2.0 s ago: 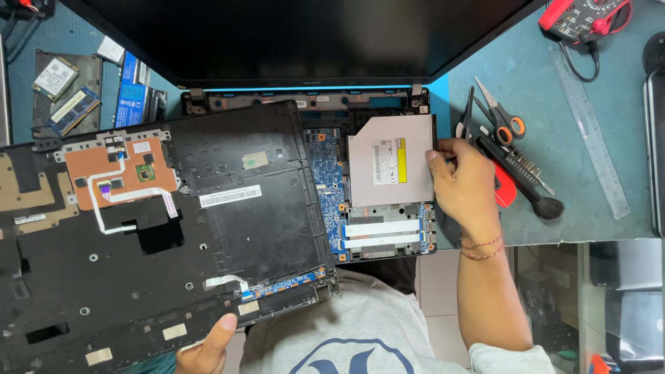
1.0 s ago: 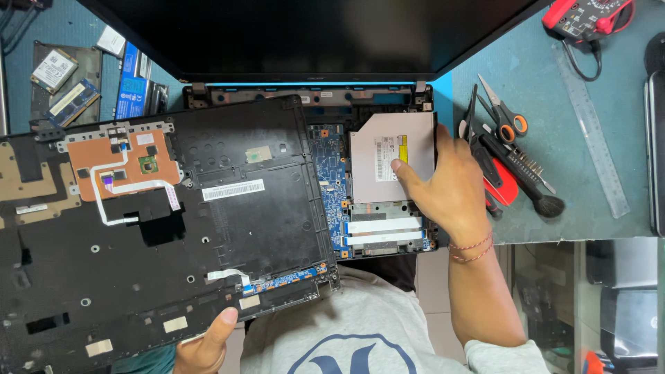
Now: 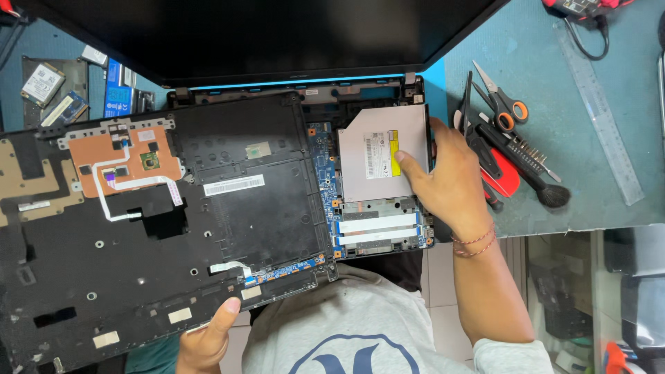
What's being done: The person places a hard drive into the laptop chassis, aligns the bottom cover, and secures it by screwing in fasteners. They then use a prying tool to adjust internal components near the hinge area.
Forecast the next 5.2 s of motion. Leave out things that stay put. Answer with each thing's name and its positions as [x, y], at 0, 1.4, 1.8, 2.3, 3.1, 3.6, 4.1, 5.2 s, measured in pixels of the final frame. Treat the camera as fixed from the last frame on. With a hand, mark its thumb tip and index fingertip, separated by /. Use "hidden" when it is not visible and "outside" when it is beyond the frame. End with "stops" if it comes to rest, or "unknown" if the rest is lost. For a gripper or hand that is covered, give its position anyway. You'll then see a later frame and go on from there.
black laptop palmrest cover: [160, 225] [164, 214] [167, 214] [172, 208] [161, 215] [141, 223] [139, 224] [152, 215]
left hand: [235, 305]/[229, 279] [238, 307]/[194, 272] [239, 311]/[194, 274] [241, 307]/[194, 272] [227, 309]/[182, 285] [219, 312]/[166, 289] [214, 311]/[165, 288] [226, 302]/[185, 268]
right hand: [403, 161]/[427, 130] [426, 156]/[425, 145] [391, 166]/[432, 154] [394, 163]/[437, 146] [390, 167]/[430, 151] [396, 165]/[426, 133] [399, 163]/[431, 133] [391, 163]/[424, 144]

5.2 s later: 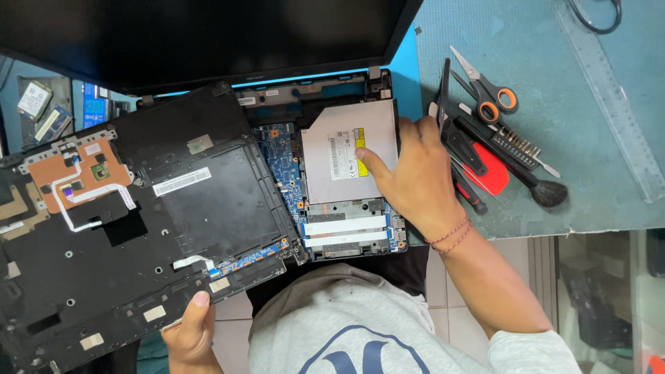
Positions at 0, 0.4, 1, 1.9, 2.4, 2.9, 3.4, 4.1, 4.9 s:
black laptop palmrest cover: [131, 216] [145, 211] [164, 219] [207, 221] [416, 214] [549, 151] [542, 142] [534, 148] [534, 148]
left hand: [203, 299]/[165, 265] [211, 296]/[186, 264] [220, 291]/[215, 265] [279, 315]/[255, 287] [355, 331]/[361, 325] [488, 304]/[506, 264] [351, 241]/[349, 225] [303, 219]/[297, 195] [302, 218]/[309, 200]
right hand: [362, 160]/[398, 138] [363, 159]/[403, 139] [366, 155]/[399, 132] [336, 207]/[327, 186] [576, 273]/[561, 246] [643, 276]/[641, 278] [609, 233]/[615, 225] [619, 223]/[633, 217] [362, 172]/[409, 142]

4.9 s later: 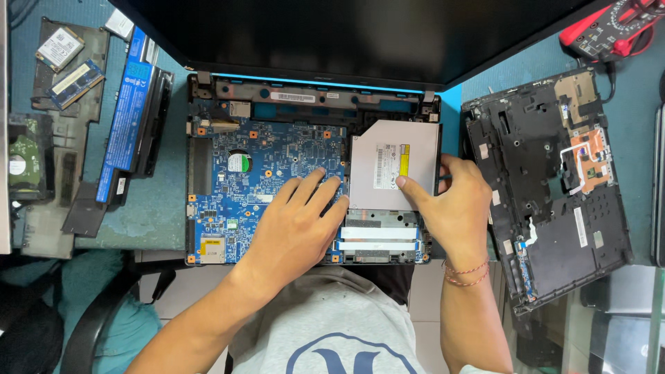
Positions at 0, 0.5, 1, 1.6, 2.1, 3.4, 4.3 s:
left hand: [339, 220]/[349, 204] [254, 210]/[232, 173] [258, 214]/[239, 177] [254, 214]/[236, 176] [247, 215]/[225, 174] [237, 213]/[226, 185] [226, 206]/[220, 182]
right hand: [402, 185]/[445, 164] [384, 197]/[444, 164] [376, 194]/[443, 162] [403, 188]/[435, 165] [408, 186]/[438, 179] [430, 164]/[433, 170] [434, 164]/[437, 164]

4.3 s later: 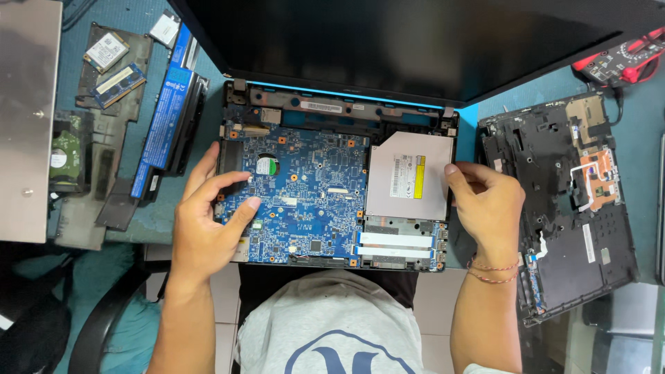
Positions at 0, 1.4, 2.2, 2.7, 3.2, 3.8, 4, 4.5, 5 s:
left hand: [256, 206]/[250, 182] [242, 211]/[224, 185] [232, 213]/[220, 188] [223, 209]/[223, 190] [223, 208]/[222, 188] [160, 247]/[203, 201] [215, 293]/[269, 270] [280, 278]/[277, 279] [343, 316]/[342, 295]
right hand: [452, 174]/[453, 175] [450, 225]/[453, 218] [462, 210]/[456, 198] [455, 209]/[455, 195] [441, 218]/[450, 211] [455, 221]/[467, 205] [458, 220]/[465, 206] stops

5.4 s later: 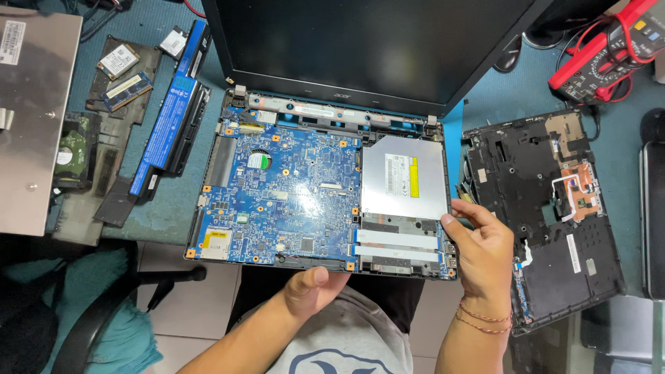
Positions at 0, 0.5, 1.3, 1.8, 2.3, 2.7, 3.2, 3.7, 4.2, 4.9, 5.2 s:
left hand: [328, 280]/[361, 239] [303, 270]/[346, 227] [285, 279]/[318, 201] [295, 238]/[338, 216] [302, 235]/[341, 217] [293, 220]/[320, 210] [314, 238]/[348, 227] [311, 256]/[341, 247] [214, 224]/[194, 196] [234, 215]/[228, 198] [237, 209]/[233, 193]
right hand: [447, 222]/[452, 208] [444, 210]/[453, 200] [436, 212]/[444, 188] [438, 210]/[446, 187] [432, 210]/[447, 178] [420, 219]/[443, 179] [420, 222]/[442, 182] [423, 224]/[444, 185] [419, 223]/[447, 185] [415, 217]/[449, 194] [419, 219]/[447, 199]

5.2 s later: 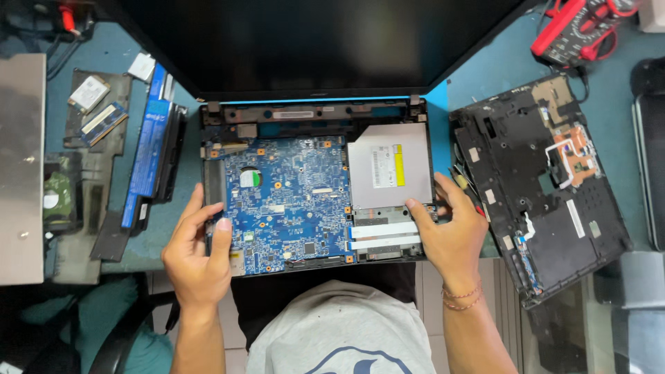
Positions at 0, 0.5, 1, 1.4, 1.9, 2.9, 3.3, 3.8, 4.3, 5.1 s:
black laptop palmrest cover: [540, 187] [540, 187] [533, 186] [567, 210] [510, 210] [328, 230] [325, 199] [323, 192] stops
left hand: [228, 227]/[221, 211] [238, 231]/[237, 227] [380, 261]/[380, 255] [427, 280]/[429, 272] [332, 247]/[329, 204] [199, 212]/[175, 203] [188, 182]/[193, 184] [193, 168]/[208, 165] [207, 178]/[202, 176] [192, 158]/[185, 147]
right hand: [413, 207]/[438, 184] [611, 263]/[659, 269] [572, 279]/[570, 280] [612, 320]/[615, 306] [622, 322]/[627, 290] [472, 228]/[472, 196] [439, 186]/[443, 188] [434, 179]/[434, 180] [429, 180]/[430, 183] [438, 172]/[437, 178]

